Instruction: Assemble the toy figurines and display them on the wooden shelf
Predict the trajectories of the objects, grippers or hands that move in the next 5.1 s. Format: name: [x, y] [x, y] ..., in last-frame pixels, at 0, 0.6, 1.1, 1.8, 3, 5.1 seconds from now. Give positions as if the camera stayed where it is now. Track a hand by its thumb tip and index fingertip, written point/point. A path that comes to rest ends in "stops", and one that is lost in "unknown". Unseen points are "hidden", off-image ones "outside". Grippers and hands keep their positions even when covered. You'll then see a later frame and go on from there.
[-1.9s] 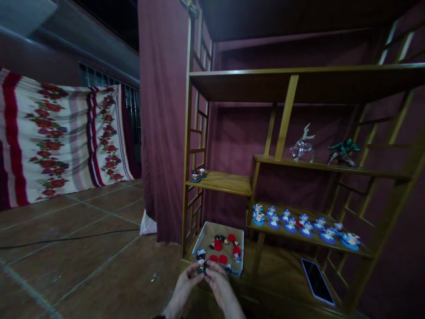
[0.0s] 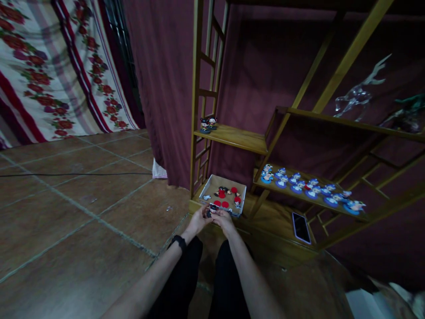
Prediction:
left hand: [214, 221]/[212, 205] [210, 221]/[209, 215] stops

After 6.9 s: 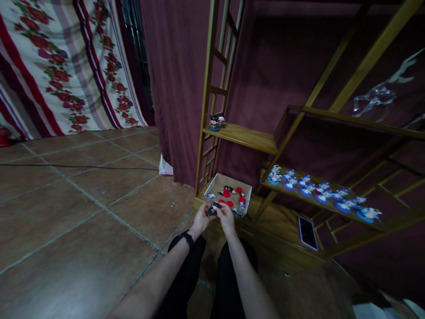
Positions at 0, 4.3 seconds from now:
black-haired doll figurine on a dark base: [214, 209] [269, 131]
left hand: [216, 217]/[211, 208] [273, 138]/[272, 128]
right hand: [218, 209]/[219, 204] [230, 206]/[231, 207]

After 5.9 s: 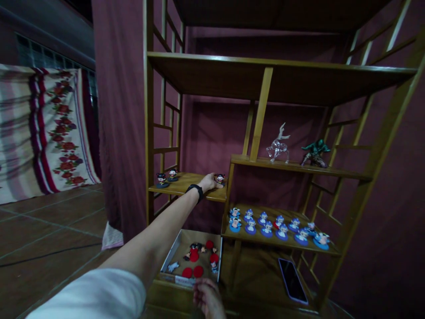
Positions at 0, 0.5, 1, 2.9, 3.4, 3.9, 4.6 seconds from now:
black-haired doll figurine: [214, 267] [214, 267] [214, 267] hidden hidden hidden [205, 265]
right hand: [198, 284]/[199, 284] [199, 285]/[200, 285] [202, 285]/[202, 284] [181, 276]/[179, 273] [198, 248]/[196, 242] [199, 243]/[200, 240] [204, 262]/[202, 258]

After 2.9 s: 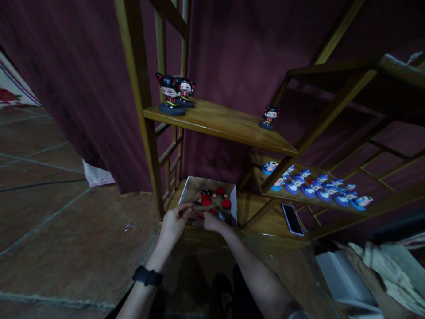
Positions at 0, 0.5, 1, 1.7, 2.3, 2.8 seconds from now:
left hand: [192, 210]/[192, 206] [193, 210]/[192, 206] [195, 210]/[195, 207] [210, 206]/[213, 204] unknown
right hand: [197, 222]/[194, 219] [211, 196]/[208, 190] [216, 194]/[216, 190] [230, 215]/[226, 211] [231, 223]/[225, 220] [229, 228]/[223, 224]

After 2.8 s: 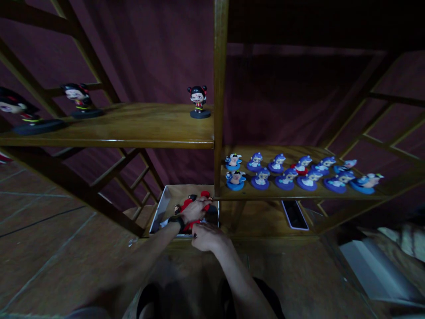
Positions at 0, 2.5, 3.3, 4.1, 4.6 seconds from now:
black-haired doll figurine: hidden [207, 200] [156, 265] [155, 295] [155, 300]
round dark base with red underside: hidden hidden [157, 266] [158, 281] [163, 288]
right hand: [197, 242]/[192, 237] [206, 197]/[210, 192] [153, 276]/[160, 259] [154, 299]/[148, 292] [160, 303]/[151, 300]

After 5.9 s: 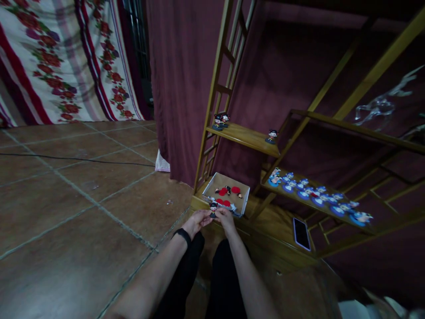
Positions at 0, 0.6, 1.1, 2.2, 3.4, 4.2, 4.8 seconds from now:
left hand: [213, 212]/[211, 212] [213, 212]/[212, 211] [213, 214]/[213, 211] [214, 212]/[212, 207] [211, 209]/[211, 210] [217, 213]/[216, 209] [220, 217]/[219, 213]

